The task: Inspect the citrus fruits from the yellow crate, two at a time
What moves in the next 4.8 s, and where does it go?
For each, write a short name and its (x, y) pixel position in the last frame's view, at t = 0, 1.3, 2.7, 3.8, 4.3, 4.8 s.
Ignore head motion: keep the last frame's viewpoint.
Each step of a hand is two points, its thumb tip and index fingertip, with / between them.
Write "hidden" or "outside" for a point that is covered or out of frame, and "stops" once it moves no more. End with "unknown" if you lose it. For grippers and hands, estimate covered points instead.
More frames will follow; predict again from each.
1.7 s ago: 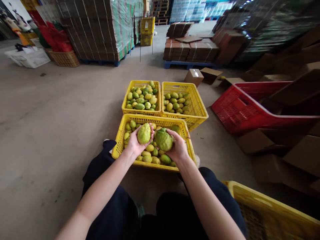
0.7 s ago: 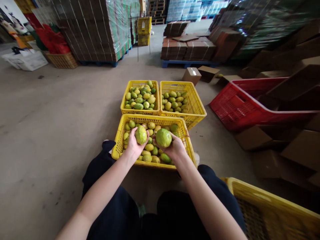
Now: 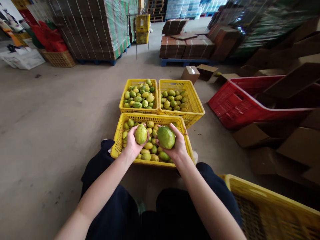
yellow-green citrus fruit: (141, 135) (139, 133) (132, 131) (134, 133) (133, 130) (139, 132)
large bumpy green citrus fruit: (166, 138) (164, 138) (162, 139) (147, 148) (157, 143) (165, 139)
left hand: (139, 126)/(142, 124) (138, 123)/(142, 124) (127, 124)/(133, 124) (130, 127)/(135, 122) (128, 123)/(130, 122) (136, 124)/(141, 120)
right hand: (168, 125)/(161, 125) (165, 127)/(162, 127) (165, 129)/(162, 129) (148, 136)/(150, 141) (160, 133)/(159, 135) (169, 131)/(164, 130)

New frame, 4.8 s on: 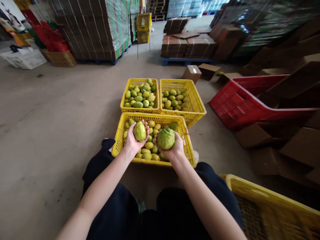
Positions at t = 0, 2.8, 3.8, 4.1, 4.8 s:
large bumpy green citrus fruit: (166, 139) (183, 104) stops
left hand: (137, 123)/(142, 119) (132, 146)/(132, 143) (138, 129)/(148, 132) (135, 130)/(144, 131) (131, 128)/(139, 129)

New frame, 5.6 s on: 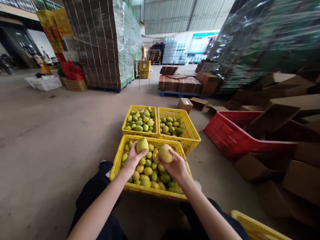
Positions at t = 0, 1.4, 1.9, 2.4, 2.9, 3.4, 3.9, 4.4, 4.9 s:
pale yellow pointed citrus fruit: (142, 145) (152, 150) (144, 151) (142, 151) (141, 154) (141, 154) (140, 153) (139, 153) (138, 151)
large brownish-yellow citrus fruit: (166, 153) (172, 155) (171, 157) (172, 162) (167, 162) (170, 164) (169, 165) (168, 166) (166, 163)
left hand: (148, 150)/(143, 143) (151, 148)/(150, 147) (143, 143)/(150, 144) (141, 141)/(150, 144) (141, 141)/(147, 145) (140, 144)/(147, 145) (138, 144)/(146, 145) (138, 143)/(143, 144) (137, 143)/(139, 144)
right hand: (168, 149)/(165, 146) (175, 149)/(171, 148) (173, 147)/(169, 148) (171, 149)/(168, 152) (168, 149)/(165, 152) (171, 154)/(170, 156) (170, 155)/(169, 157) (171, 156)/(170, 158) (168, 155)/(167, 156)

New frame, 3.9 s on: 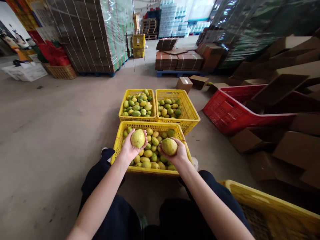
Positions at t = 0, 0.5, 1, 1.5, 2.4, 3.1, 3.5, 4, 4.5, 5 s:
pale yellow pointed citrus fruit: (138, 139) (137, 139) (136, 137) (140, 137) (139, 136) (142, 137) (143, 138) (139, 130) (145, 133) (136, 135)
large brownish-yellow citrus fruit: (169, 147) (167, 148) (166, 145) (163, 146) (163, 140) (161, 141) (160, 142) (165, 137) (167, 136) (171, 138)
left hand: (135, 129)/(144, 130) (135, 129)/(140, 129) (134, 129)/(136, 130) (137, 131)/(143, 129) (135, 132)/(144, 132) (137, 132)/(145, 132) (137, 132)/(145, 133) (147, 134)/(137, 125) (150, 137)/(144, 126) (133, 128)/(140, 120)
right hand: (170, 137)/(169, 139) (170, 138)/(169, 140) (168, 137)/(166, 138) (165, 138)/(160, 138) (168, 135)/(161, 133) (165, 135)/(154, 139) (164, 136)/(154, 140) (157, 143)/(167, 129) (158, 141)/(170, 128) (178, 134)/(169, 132)

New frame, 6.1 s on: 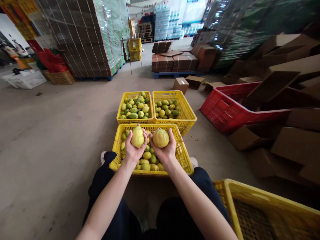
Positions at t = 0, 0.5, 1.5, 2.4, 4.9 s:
large brownish-yellow citrus fruit: (161, 138) (156, 143) (162, 140) (166, 135) hidden
left hand: (131, 129)/(139, 124) (131, 128)/(135, 122) (131, 131)/(132, 127) (136, 134)/(138, 129) (135, 155)/(134, 152)
right hand: (166, 127)/(162, 130) (161, 132)/(155, 134) (165, 129)/(159, 130) (172, 127)/(166, 124) (154, 155)/(155, 156)

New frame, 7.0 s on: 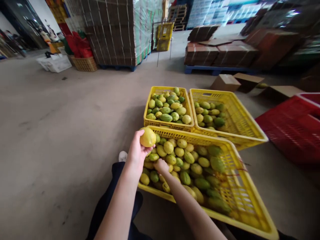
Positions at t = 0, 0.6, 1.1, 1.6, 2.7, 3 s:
smooth yellow lemon: (147, 137) (147, 138) (161, 143) (164, 144) (215, 178) (222, 178)
oblong green-yellow citrus fruit: hidden (158, 165) (259, 174) (242, 188) hidden hidden
left hand: (143, 130)/(147, 133) (142, 132)/(145, 133) (157, 134)/(163, 136) (163, 142)/(164, 137) (232, 197)/(214, 166) (245, 206)/(218, 163)

